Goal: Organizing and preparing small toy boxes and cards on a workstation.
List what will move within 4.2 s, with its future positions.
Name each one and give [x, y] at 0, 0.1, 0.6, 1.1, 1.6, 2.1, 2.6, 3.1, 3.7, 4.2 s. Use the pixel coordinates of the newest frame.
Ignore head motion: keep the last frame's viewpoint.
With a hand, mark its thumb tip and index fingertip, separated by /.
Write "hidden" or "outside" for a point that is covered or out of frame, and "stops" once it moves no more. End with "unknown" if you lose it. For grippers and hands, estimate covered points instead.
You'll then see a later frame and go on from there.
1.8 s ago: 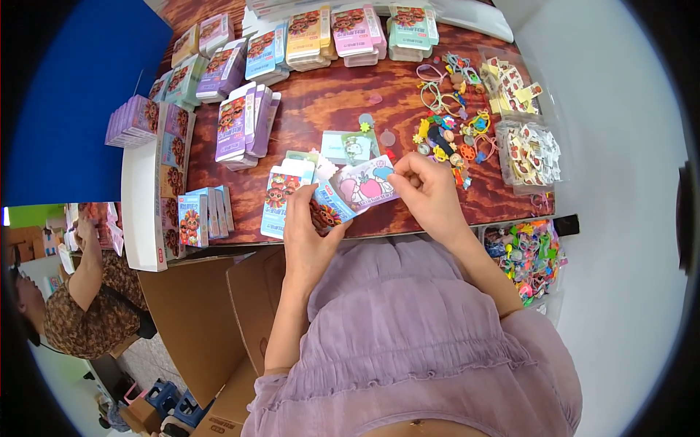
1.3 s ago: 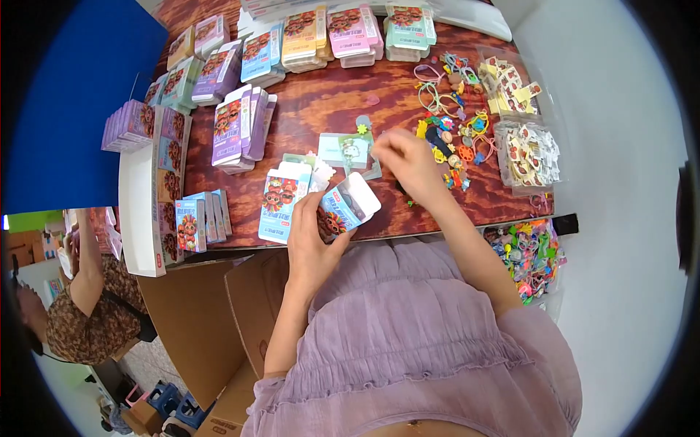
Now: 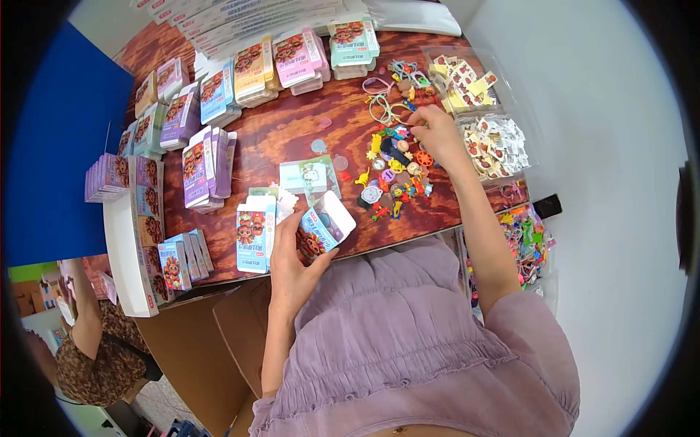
light blue toy box: [320, 229] [325, 227] [330, 210] [322, 212] [363, 212] [340, 210] [334, 214] [335, 216] [338, 218] [375, 216]
small white sticker: hidden hidden hidden hidden hidden [515, 142] [513, 143] [526, 149] [523, 140] [521, 129]
left hand: [331, 253]/[302, 214] [335, 251]/[309, 211] [334, 232]/[303, 198] [340, 230]/[303, 198] [364, 238]/[344, 197] [347, 237]/[323, 197] [336, 239]/[315, 201] [337, 241]/[318, 200] [344, 246]/[318, 205] [373, 240]/[356, 193]
right hand: [414, 131]/[413, 123] [405, 135]/[404, 125] [358, 187]/[360, 179] [343, 207]/[336, 196] [500, 135]/[505, 143] [506, 143]/[506, 143] [517, 143]/[510, 138] [529, 142]/[522, 135] [500, 123]/[500, 121] [506, 125]/[504, 129]

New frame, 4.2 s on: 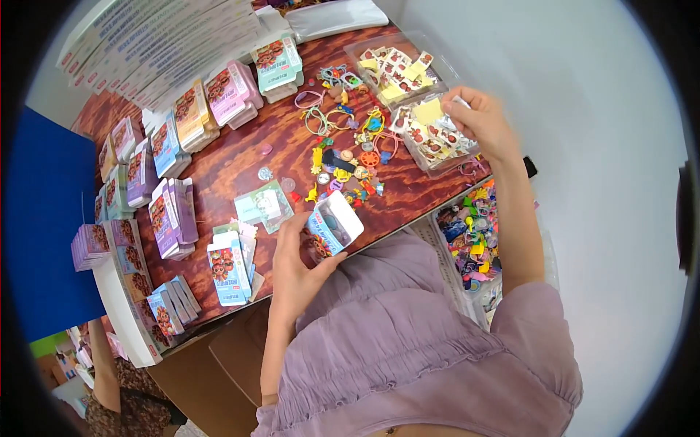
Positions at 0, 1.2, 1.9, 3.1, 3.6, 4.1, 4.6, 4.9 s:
light blue toy box: [330, 228] [438, 147] [338, 184] [333, 226] [333, 234] [336, 241] [329, 249] [259, 260]
small white sticker: [460, 103] [512, 130] hidden hidden hidden hidden hidden hidden
yellow-backed sticker: [429, 110] [479, 126] hidden hidden hidden hidden hidden hidden
left hand: [335, 252]/[306, 211] [428, 175]/[421, 125] [354, 202]/[319, 165] [324, 230]/[308, 200] [324, 237]/[297, 197] [327, 243]/[310, 200] [319, 249]/[312, 215] [288, 271]/[233, 242]
right hand: [443, 103]/[443, 107] [494, 121]/[490, 125] [344, 165]/[344, 156] [352, 195]/[341, 185] [340, 201]/[339, 197] [359, 216]/[345, 209] [344, 232]/[329, 224] [278, 239]/[266, 230]

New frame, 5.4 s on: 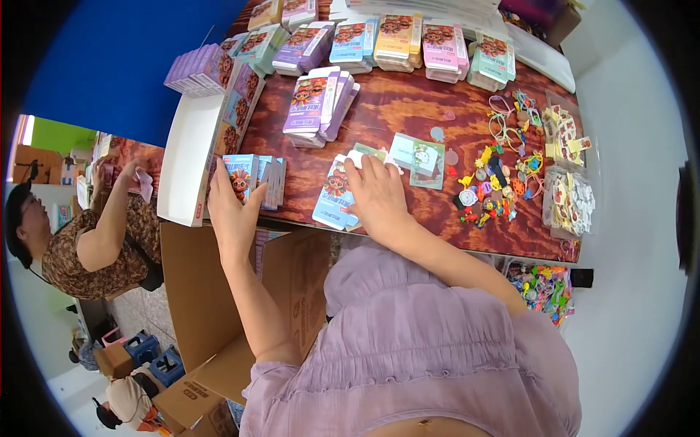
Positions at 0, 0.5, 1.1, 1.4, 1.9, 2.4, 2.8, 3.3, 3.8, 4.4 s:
light blue toy box: [337, 193] [360, 198] [412, 221] [423, 219] [426, 227] [429, 233] [425, 237] [409, 210] [368, 189] [382, 194]
translucent green cartoon card: [427, 163] [427, 163] [427, 163] [427, 163] [427, 163] [427, 163] [427, 163] [427, 163] [423, 162] [442, 151]
left hand: [260, 186]/[219, 160] [319, 202]/[287, 163] [410, 217]/[418, 206] [405, 210]/[412, 197] [410, 228]/[412, 198] [413, 234]/[410, 193] [411, 235]/[408, 187] [397, 216]/[388, 166] [377, 210]/[350, 167] [382, 218]/[364, 178]
right hand: [351, 200]/[351, 163] [386, 181]/[385, 171] [428, 222]/[421, 191] [450, 196]/[443, 184] [448, 209]/[445, 203] [445, 214]/[440, 206] [443, 218]/[439, 211] [442, 194]/[437, 186] [427, 172]/[430, 142] [454, 149]/[459, 143]

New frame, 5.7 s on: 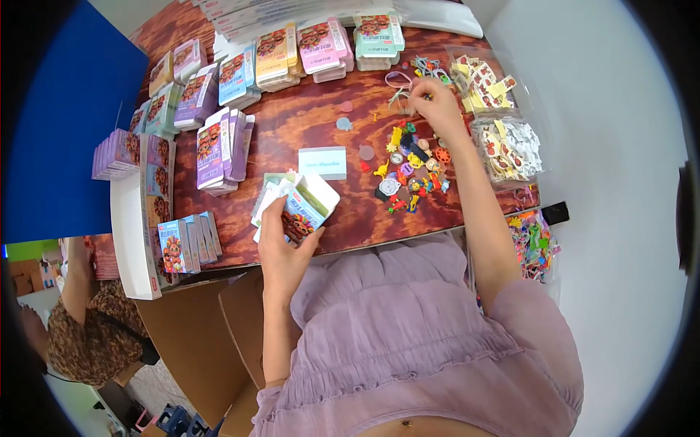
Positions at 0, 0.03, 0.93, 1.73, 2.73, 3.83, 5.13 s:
light blue toy box: [305, 210] [303, 209] [307, 205] [315, 208] [338, 208] [349, 202] [356, 200]
pale green bracelet: [400, 101] [403, 99] [356, 128] [359, 154] [352, 187] hidden hidden
left hand: [318, 230]/[289, 195] [314, 230]/[283, 197] [319, 227]/[287, 192] [324, 229]/[293, 199] [346, 223]/[320, 191] [363, 226]/[333, 191] [361, 227]/[342, 188]
right hand: [412, 99]/[415, 101] [413, 99]/[416, 102] [368, 150]/[369, 142] [369, 178]/[367, 164] [356, 193]/[350, 176] [365, 210]/[367, 200] [520, 158]/[520, 159]

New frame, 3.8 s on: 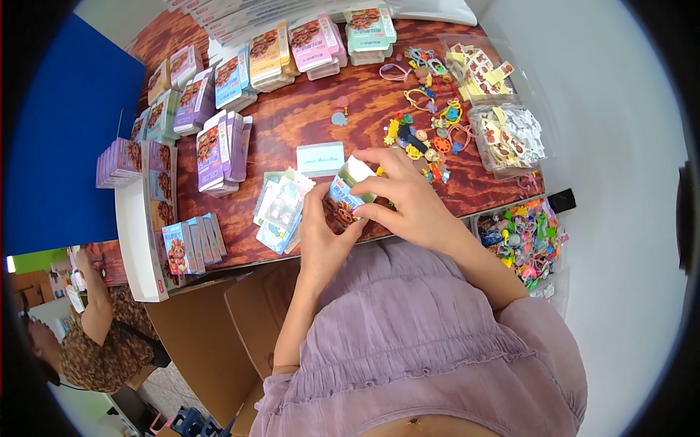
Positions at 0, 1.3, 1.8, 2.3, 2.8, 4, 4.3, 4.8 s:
light blue toy box: [348, 197] [356, 195] [350, 199] [348, 199] [346, 200] [359, 186] [368, 184] [379, 194]
small red cartoon sticker: hidden [522, 147] [546, 139] [539, 140] [534, 138] [367, 177] hidden hidden
left hand: [363, 220]/[333, 187] [362, 221]/[342, 183] [361, 228]/[335, 189] [356, 226]/[331, 189] [356, 227]/[330, 190] [377, 209]/[338, 175] [373, 208]/[333, 176] [367, 214]/[340, 172]
right hand: [363, 204]/[365, 193] [522, 145]/[522, 147] [547, 137]/[546, 135] [534, 140]/[534, 137] [526, 141]/[530, 137] [387, 181]/[389, 166] [382, 201]/[375, 178] [395, 189]/[402, 158]

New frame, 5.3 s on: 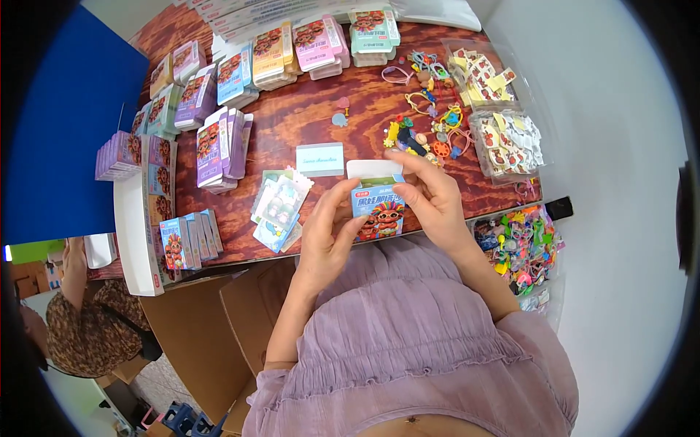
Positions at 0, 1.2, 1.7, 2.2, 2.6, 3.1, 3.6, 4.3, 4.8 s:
light blue toy box: [377, 205] [370, 226] [309, 234] [183, 238] [192, 232] [236, 237] [227, 245] [138, 200] [139, 196]
stack of light blue toy boxes: [198, 237] [198, 237] [198, 237] [198, 237] [199, 237] [208, 230] [197, 234] [116, 212] [119, 206]
left hand: [363, 221]/[356, 183] [359, 227]/[361, 192] [305, 239]/[271, 198] [179, 238]/[158, 228] [188, 236]/[201, 229] [255, 233]/[181, 245] [246, 237]/[163, 247] [147, 196]/[97, 231] [144, 195]/[98, 222]
right hand: [396, 187]/[391, 174] [390, 209]/[377, 200] [313, 208]/[300, 197] [185, 214]/[179, 198] [210, 197]/[215, 199] [195, 188]/[192, 202] [184, 192]/[178, 212] [93, 215]/[106, 210] [100, 217]/[103, 202]

